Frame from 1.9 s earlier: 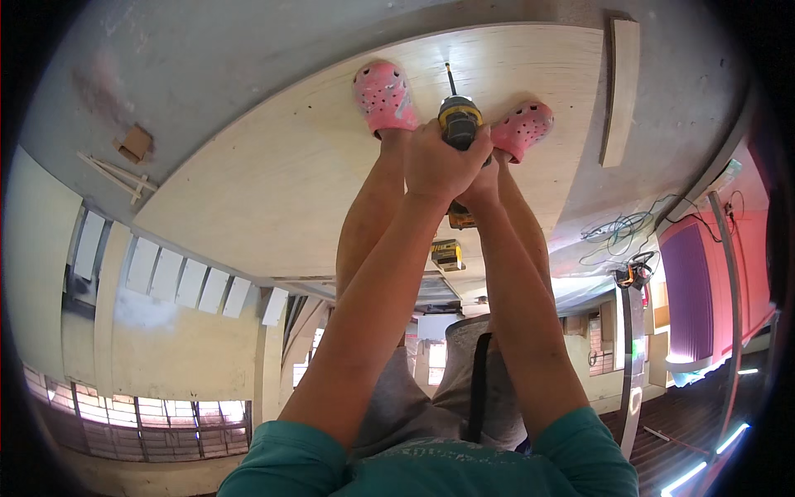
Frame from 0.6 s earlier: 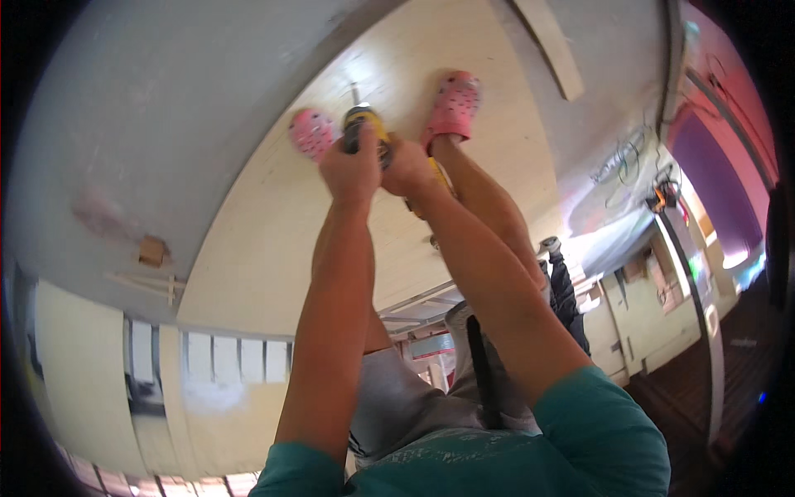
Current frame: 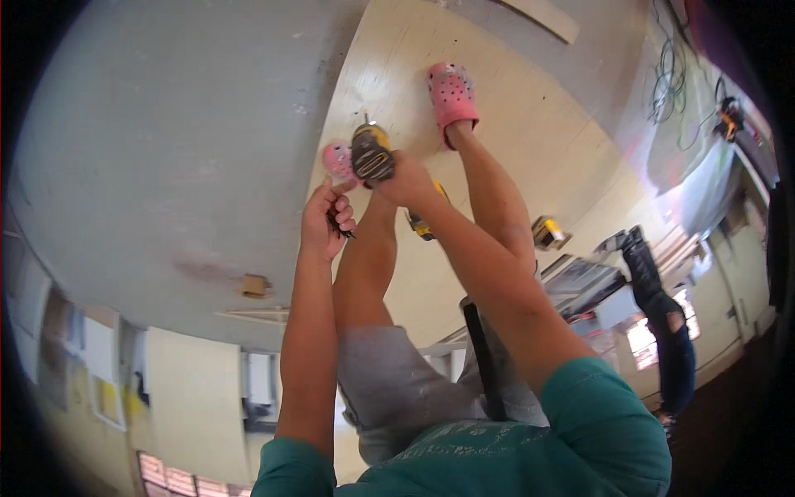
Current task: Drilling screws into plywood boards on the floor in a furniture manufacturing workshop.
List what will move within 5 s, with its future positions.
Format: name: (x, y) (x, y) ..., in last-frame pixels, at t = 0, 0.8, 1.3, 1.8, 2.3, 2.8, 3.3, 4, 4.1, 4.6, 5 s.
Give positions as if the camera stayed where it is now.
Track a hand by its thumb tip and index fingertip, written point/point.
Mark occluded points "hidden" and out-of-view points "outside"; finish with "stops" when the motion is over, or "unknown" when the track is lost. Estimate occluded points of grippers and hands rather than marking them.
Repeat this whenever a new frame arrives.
yellow and black cordless impact driver: (374, 157) (462, 326) (458, 384) (444, 399) (453, 431) (489, 432) (490, 427) (468, 432) stops
handful of black screws: (337, 224) (378, 372) (487, 411) (575, 377) (560, 376) (517, 385) (513, 388) (495, 395) (491, 396) (485, 397) (480, 397)
single black screw: hidden hidden hidden hidden (558, 368) (518, 382) (513, 387) (501, 390) (498, 390) stops
left hand: (324, 180)/(347, 187) (399, 356)/(397, 356) (494, 404)/(489, 404) (574, 371)/(566, 365) (554, 373)/(551, 371) (518, 382)/(515, 383) (511, 388)/(510, 388) (500, 390)/(498, 391) (498, 390)/(496, 391) (495, 391)/(490, 393) (491, 392)/(485, 394)
right hand: (371, 180)/(387, 164) (462, 320)/(460, 320) (466, 382)/(466, 379) (453, 397)/(450, 396) (458, 430)/(457, 423) (490, 437)/(491, 428) (491, 432)/(490, 424) (466, 435)/(472, 428) (464, 435)/(471, 428) stops

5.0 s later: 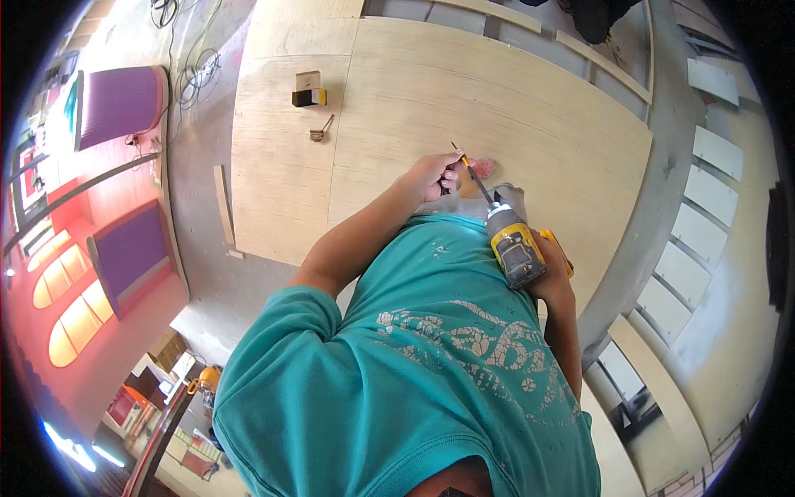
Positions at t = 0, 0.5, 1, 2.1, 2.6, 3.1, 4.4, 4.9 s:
yellow and black cordless impact driver: (517, 247) (506, 258) (502, 260) (620, 212) (630, 134) (598, 124) (596, 120) (603, 116)
handful of black screws: (443, 185) (436, 192) (435, 187) (579, 156) hidden hidden hidden hidden
single black screw: (455, 147) (446, 154) (448, 146) (574, 137) (595, 99) (574, 101) (573, 102) (590, 90)
left hand: (459, 151)/(467, 161) (452, 159)/(459, 170) (453, 153)/(461, 164) (590, 136)/(592, 142) (610, 103)/(609, 104) (585, 104)/(583, 105) (582, 105)/(580, 107) (597, 95)/(589, 105)
right hand: (511, 264)/(515, 229) (501, 270)/(506, 240) (497, 271)/(506, 244) (618, 222)/(622, 201) (630, 138)/(630, 133) (597, 126)/(597, 124) (595, 122)/(596, 120) (600, 117)/(600, 115)

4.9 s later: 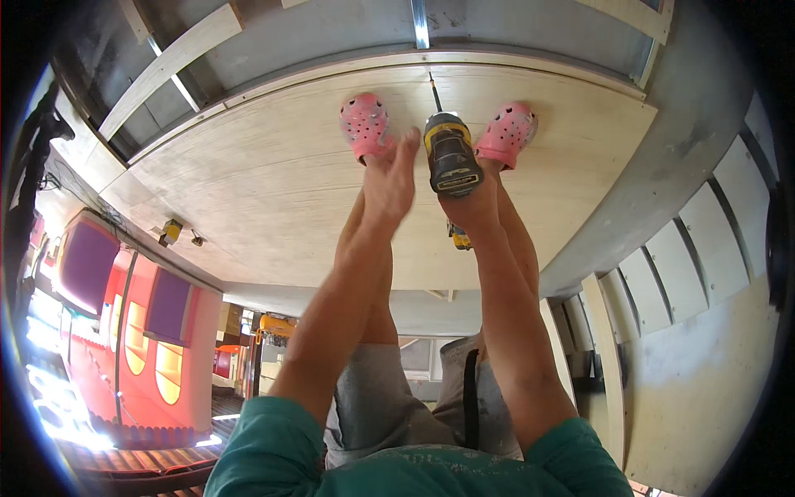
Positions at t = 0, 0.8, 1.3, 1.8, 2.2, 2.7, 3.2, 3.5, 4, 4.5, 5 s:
yellow and black cordless impact driver: (452, 159) (438, 138) (434, 133) (439, 132) (438, 134) (461, 134) (434, 217) (412, 280) (367, 372) (270, 351) (202, 318)
handful of black screws: hidden hidden hidden hidden hidden (385, 200) (302, 270) (281, 284) (247, 311) (198, 271) hidden
single black screw: hidden hidden hidden hidden hidden hidden hidden (278, 257) (233, 292) (183, 249) (165, 209)
left hand: (413, 138)/(412, 147) (455, 140)/(435, 147) (450, 134)/(430, 144) (447, 128)/(436, 136) (446, 124)/(438, 134) (383, 173)/(400, 171) (302, 271)/(320, 253) (278, 270)/(290, 255) (235, 298)/(244, 297) (175, 243)/(186, 250) (167, 209)/(169, 213)
right hand: (432, 180)/(448, 157) (425, 174)/(441, 152) (422, 168)/(440, 148) (433, 161)/(451, 149) (442, 159)/(459, 146) (456, 157)/(462, 143) (417, 243)/(429, 221) (396, 300)/(407, 284) (349, 371)/(347, 366) (264, 352)/(263, 344) (199, 327)/(200, 312)

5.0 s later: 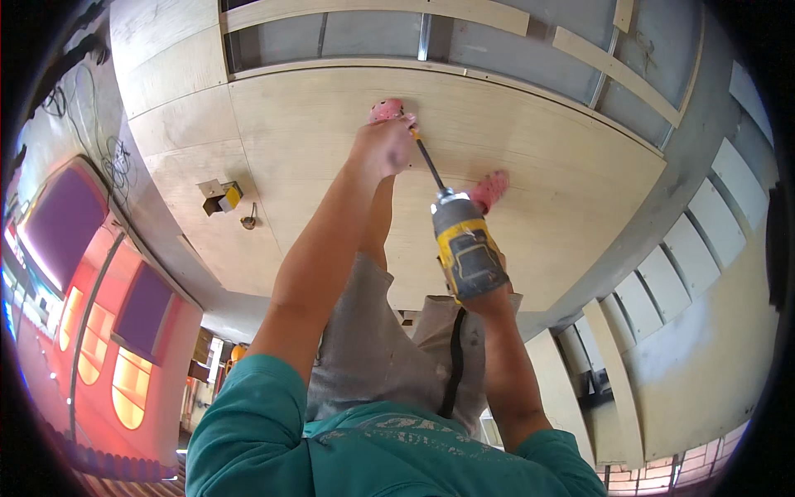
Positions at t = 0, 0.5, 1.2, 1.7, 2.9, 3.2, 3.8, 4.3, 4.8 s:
yellow and black cordless impact driver: (468, 250) (437, 163) (433, 145) (440, 125) (439, 121) (440, 117) (442, 116) (436, 116) (445, 115)
single black screw: (406, 118) (427, 92) (424, 78) (428, 79) stops
left hand: (412, 118)/(410, 124) (427, 94)/(435, 99) (410, 107)/(413, 118) (447, 116)/(428, 116) (442, 109)/(426, 114) stops
right hand: (445, 268)/(454, 245) (419, 176)/(427, 164) (421, 160)/(430, 146) (419, 151)/(432, 133) (424, 142)/(434, 128) (425, 138)/(435, 124) (426, 137)/(436, 124) (423, 137)/(434, 125) (425, 136)/(433, 116)

